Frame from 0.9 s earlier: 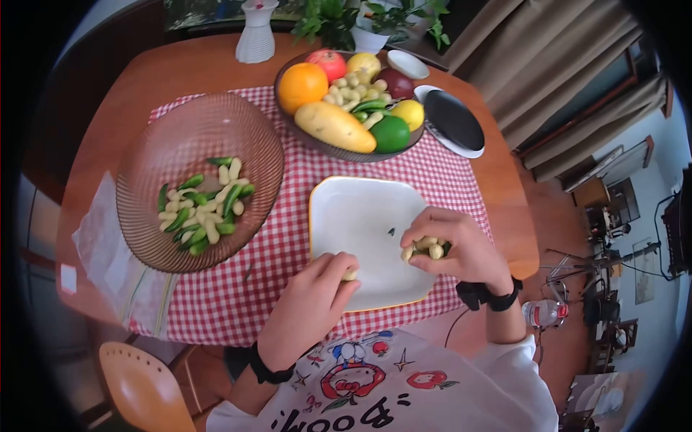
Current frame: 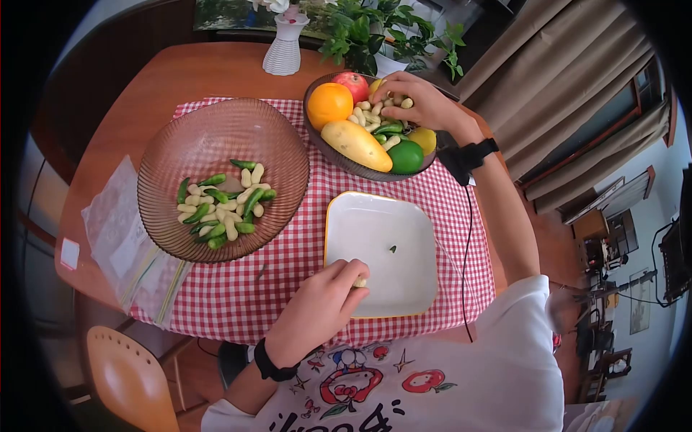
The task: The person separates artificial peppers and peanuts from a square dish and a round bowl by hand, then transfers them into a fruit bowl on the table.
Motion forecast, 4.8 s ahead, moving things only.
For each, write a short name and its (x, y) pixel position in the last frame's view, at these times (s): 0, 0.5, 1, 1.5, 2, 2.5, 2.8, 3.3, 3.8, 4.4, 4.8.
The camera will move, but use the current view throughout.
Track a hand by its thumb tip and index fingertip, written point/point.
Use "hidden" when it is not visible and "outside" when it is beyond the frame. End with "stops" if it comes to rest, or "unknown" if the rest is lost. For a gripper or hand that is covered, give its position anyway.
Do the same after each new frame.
small bunch of artificial peanuts: (360, 282) (361, 282) (363, 284) (362, 276) (367, 261) (405, 131) (388, 95) hidden hidden hidden hidden
left hand: (366, 292)/(363, 276) (367, 292)/(363, 276) (369, 293)/(366, 278) (368, 284)/(366, 269) (378, 283)/(384, 266) (350, 286)/(358, 263) (331, 296)/(333, 274) (327, 296)/(329, 275) (316, 294)/(314, 272) (284, 294)/(280, 271) (256, 313)/(250, 291)
right hand: (383, 114)/(376, 102) (390, 116)/(377, 91) (397, 113)/(383, 90) (414, 161)/(398, 141) (374, 223)/(345, 239) (399, 140)/(389, 134) (387, 98)/(372, 94) (397, 95)/(381, 93) (419, 173)/(387, 161) (333, 230)/(295, 206) (260, 209)/(235, 189)

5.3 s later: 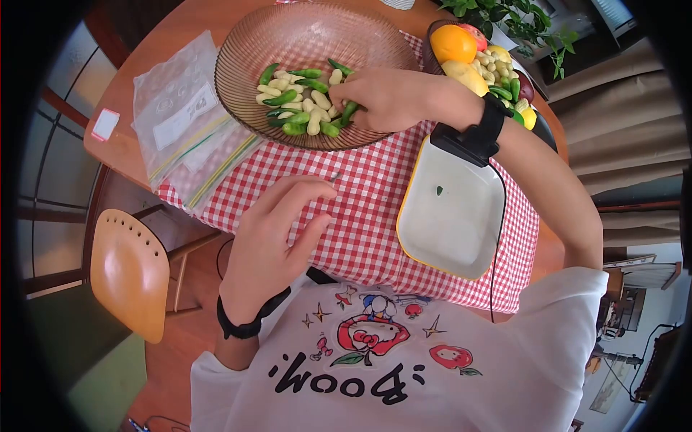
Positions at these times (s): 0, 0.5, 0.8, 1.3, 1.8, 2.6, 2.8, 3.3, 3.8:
handful of artificial peanuts and green pepper: hidden (344, 103) (367, 89) (474, 200) (448, 241) (448, 241) (447, 238) (457, 233) (473, 244)
left hand: (324, 217)/(328, 192) (334, 221)/(342, 198) (339, 224)/(346, 201) (374, 227)/(385, 206) (437, 248)/(456, 228) (439, 245)/(462, 210) (439, 243)/(463, 209) (460, 238)/(475, 216) (479, 247)/(503, 220)
right hand: (358, 120)/(344, 107) (360, 119)/(341, 105) (375, 104)/(353, 98) (479, 204)/(465, 194) (465, 254)/(458, 225) (459, 251)/(459, 220) (449, 250)/(450, 220) (466, 245)/(467, 225) (485, 222)/(467, 210)

